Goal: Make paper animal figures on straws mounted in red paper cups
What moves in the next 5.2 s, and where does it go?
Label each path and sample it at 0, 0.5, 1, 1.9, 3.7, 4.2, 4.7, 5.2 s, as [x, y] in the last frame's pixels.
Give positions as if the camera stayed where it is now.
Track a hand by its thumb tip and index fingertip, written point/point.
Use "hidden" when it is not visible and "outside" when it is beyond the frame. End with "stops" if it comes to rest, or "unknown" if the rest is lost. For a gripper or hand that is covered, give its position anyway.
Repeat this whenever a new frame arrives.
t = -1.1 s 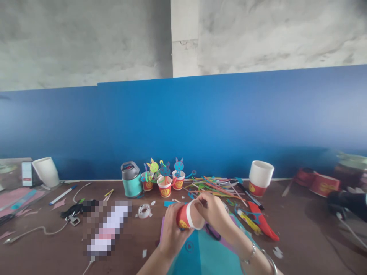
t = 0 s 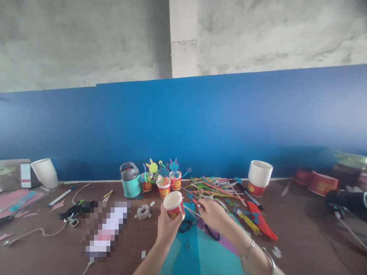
red paper cup: [174, 206] [175, 208] [168, 205] [168, 211] stops
pale pink straw: [193, 212] [186, 214] [189, 208] stops
bunch of orange straws: hidden hidden hidden hidden [196, 241] [189, 236] [189, 237] [195, 233]
left hand: [180, 212]/[172, 201] [186, 214]/[175, 199] [176, 207]/[158, 195] [195, 233]/[205, 226] unknown
right hand: [201, 208]/[195, 206] [190, 232]/[178, 200] [215, 201]/[210, 202] [210, 195]/[206, 195] [187, 212]/[186, 217] [210, 182]/[211, 182] [213, 173]/[211, 174] [194, 210]/[195, 214]

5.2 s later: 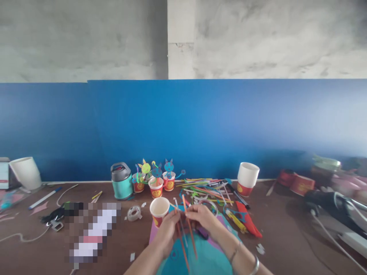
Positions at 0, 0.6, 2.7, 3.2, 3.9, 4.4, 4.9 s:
bunch of orange straws: [186, 233] [191, 238] [191, 241] [192, 242] [191, 241] stops
left hand: [185, 212]/[186, 215] [194, 217]/[196, 223] [198, 223]/[204, 227] [196, 218]/[205, 225] [196, 217]/[200, 221] [195, 218]/[200, 220] unknown
right hand: [185, 211]/[187, 214] [190, 207]/[186, 202] [191, 209]/[188, 216] [190, 211]/[188, 218] [189, 208]/[192, 220] [190, 206]/[191, 217] [191, 206]/[192, 217]

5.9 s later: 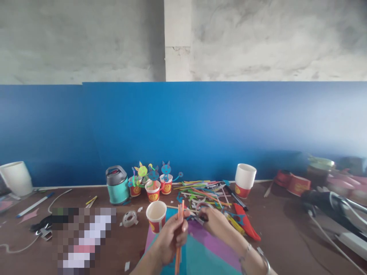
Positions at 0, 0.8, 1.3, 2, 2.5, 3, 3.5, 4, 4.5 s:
bunch of orange straws: [179, 237] [180, 234] [179, 235] [176, 238] [179, 238] [184, 241] [187, 244] [187, 246] [186, 248]
dark-handled scissors: [197, 217] [202, 209] [202, 209] [201, 219] [197, 221] [198, 229] [199, 240] stops
left hand: [185, 217]/[189, 215] [182, 215]/[185, 211] [185, 215]/[187, 215] [188, 216]/[185, 227] [185, 217]/[189, 218] [190, 221]/[194, 221] [190, 220]/[194, 228] [192, 222]/[195, 230] [193, 223]/[197, 230]
right hand: [204, 227]/[198, 221] [206, 198]/[204, 203] [205, 212]/[197, 200] [197, 224]/[196, 225] [196, 226]/[196, 221] unknown

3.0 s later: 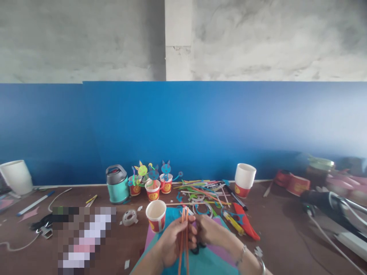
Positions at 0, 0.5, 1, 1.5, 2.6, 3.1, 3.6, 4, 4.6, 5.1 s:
dark-handled scissors: [198, 228] [198, 239] [198, 239] [198, 239] [195, 238] [194, 228] [199, 217] stops
left hand: [190, 220]/[194, 220] [190, 219]/[194, 227] [191, 221]/[194, 229] [193, 222]/[197, 229] [188, 216]/[191, 218] [187, 216]/[191, 217] [188, 216]/[190, 218] [188, 217]/[188, 222] [188, 216]/[187, 221] [187, 216]/[190, 217]

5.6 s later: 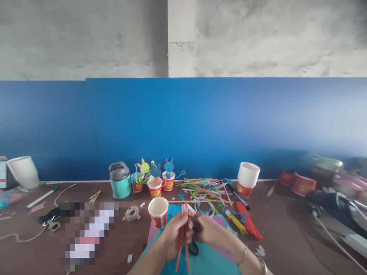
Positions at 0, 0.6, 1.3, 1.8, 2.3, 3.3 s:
left hand: [190, 216]/[192, 215] [192, 217]/[196, 225] [193, 218]/[195, 227] [197, 222]/[200, 224] unknown
right hand: [188, 235]/[187, 233] [188, 209]/[183, 210] [188, 212]/[185, 210] [189, 208]/[189, 211] stops

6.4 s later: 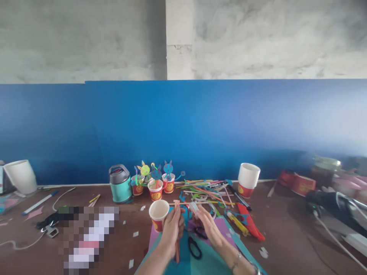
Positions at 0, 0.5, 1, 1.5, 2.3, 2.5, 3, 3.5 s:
bunch of orange straws: [177, 231] [182, 235] [180, 234] [181, 235] stops
roll of white tape: [168, 213] [193, 217] [193, 215] [194, 216] [194, 219] [194, 219] stops
left hand: [182, 205]/[184, 213] [198, 219]/[196, 214] [191, 212]/[188, 213] [193, 216]/[191, 216] [193, 217]/[193, 218] [194, 219]/[192, 219] [195, 220]/[193, 220] [197, 222]/[194, 222]

